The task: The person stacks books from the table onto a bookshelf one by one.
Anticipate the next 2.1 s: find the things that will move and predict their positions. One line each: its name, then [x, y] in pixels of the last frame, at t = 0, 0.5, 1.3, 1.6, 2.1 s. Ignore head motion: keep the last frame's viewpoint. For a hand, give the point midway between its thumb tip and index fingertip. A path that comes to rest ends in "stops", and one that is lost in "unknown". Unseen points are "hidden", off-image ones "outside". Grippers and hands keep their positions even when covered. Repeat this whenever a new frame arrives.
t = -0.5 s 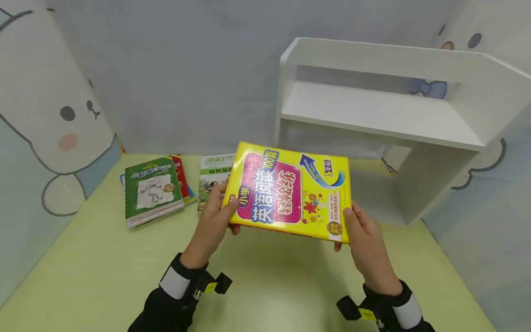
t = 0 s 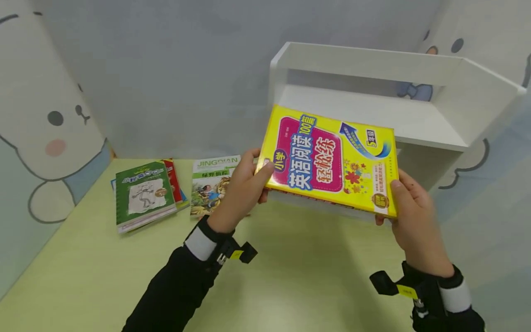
yellow book with magenta title panel: [330, 160] [343, 138] [335, 121] stops
left hand: [274, 155] [297, 129] [293, 117] [286, 122] [292, 130]
right hand: [393, 170] [407, 140] [391, 122] [403, 128] [381, 145]

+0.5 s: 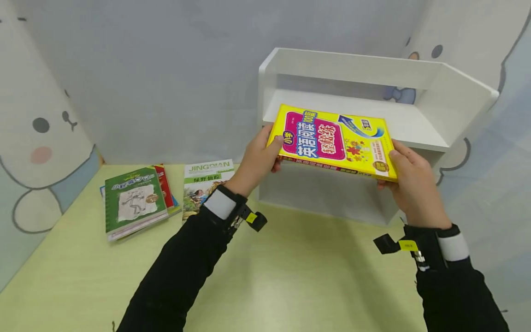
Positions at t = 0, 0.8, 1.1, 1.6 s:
yellow book with magenta title panel: [333, 140] [324, 123] stops
left hand: [287, 131] [284, 120] [276, 125] [283, 133]
right hand: [394, 141] [378, 124] [389, 130] [369, 146]

